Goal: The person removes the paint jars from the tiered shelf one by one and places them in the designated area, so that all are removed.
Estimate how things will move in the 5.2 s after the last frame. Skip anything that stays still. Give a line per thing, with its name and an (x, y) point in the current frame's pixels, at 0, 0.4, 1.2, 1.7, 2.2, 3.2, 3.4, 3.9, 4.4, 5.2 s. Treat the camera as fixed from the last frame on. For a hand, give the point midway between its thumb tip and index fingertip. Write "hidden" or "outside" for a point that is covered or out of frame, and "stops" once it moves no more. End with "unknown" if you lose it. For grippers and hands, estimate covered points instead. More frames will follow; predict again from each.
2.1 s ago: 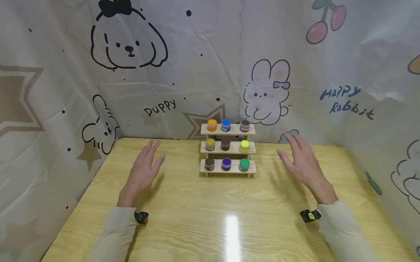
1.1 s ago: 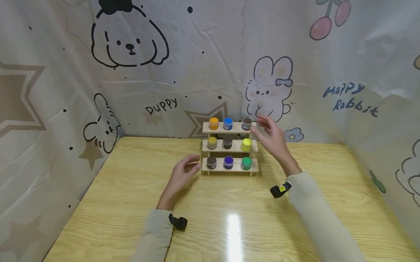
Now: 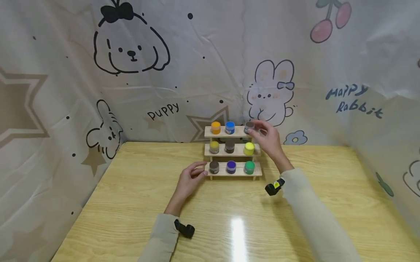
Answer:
brown paint jar: (249, 127) (260, 129) (270, 146) (269, 151) stops
right hand: (249, 126) (259, 128) (269, 145) (268, 150) (270, 151) (273, 140) (267, 138) (252, 133) (236, 126) (228, 126)

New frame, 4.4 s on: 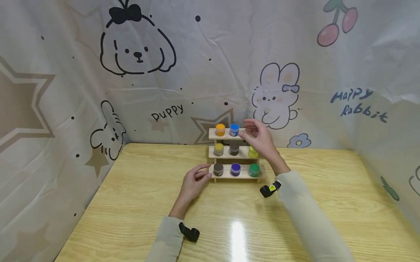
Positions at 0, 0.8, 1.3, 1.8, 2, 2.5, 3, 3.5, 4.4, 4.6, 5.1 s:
blue paint jar: (234, 130) (235, 129) (242, 130) (261, 134) (270, 136) (282, 141) (292, 146) (294, 152) (293, 157) stops
right hand: (240, 128) (233, 128) (239, 129) (259, 132) (266, 134) (279, 140) (288, 144) (291, 150) (290, 153) (291, 153) (297, 149)

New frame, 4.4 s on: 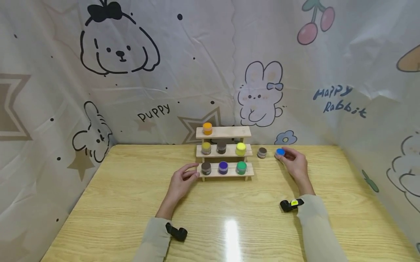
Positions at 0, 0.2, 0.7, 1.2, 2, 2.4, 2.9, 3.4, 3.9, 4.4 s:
orange paint jar: (207, 129) (207, 129) (207, 129) (207, 129) (207, 129) (207, 129) (207, 128) (207, 128) (208, 128) (221, 128)
right hand: (277, 150) (278, 150) (283, 146) (270, 141) (234, 132) (219, 128) (207, 126) (205, 126) (207, 126) (219, 127)

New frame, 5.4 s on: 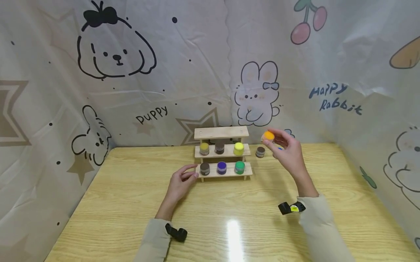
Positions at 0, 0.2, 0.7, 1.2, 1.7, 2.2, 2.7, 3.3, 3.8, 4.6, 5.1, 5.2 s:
orange paint jar: (268, 137) (272, 139) (288, 143) (297, 148) (296, 151) stops
right hand: (264, 135) (269, 137) (285, 140) (293, 146) (294, 148) (292, 150) (296, 148) (283, 141) (266, 142) (241, 148) stops

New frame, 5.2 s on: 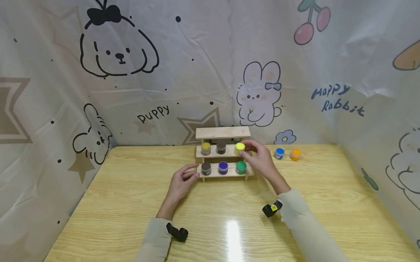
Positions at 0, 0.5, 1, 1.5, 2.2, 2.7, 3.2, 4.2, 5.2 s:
bright yellow paint jar: (240, 148) (250, 148) (262, 154) (267, 160) (266, 165) stops
right hand: (239, 147) (248, 147) (260, 152) (265, 159) (264, 164) (264, 163) (266, 158) (244, 144) (222, 145)

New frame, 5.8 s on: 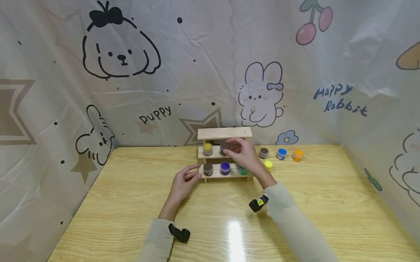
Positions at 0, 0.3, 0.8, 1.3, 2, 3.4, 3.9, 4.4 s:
dark brown paint jar: (224, 148) (230, 147) (247, 149) (266, 152) (286, 156) (284, 166) stops
right hand: (224, 146) (230, 146) (246, 148) (263, 151) (284, 154) (283, 164) (283, 164) (282, 154)

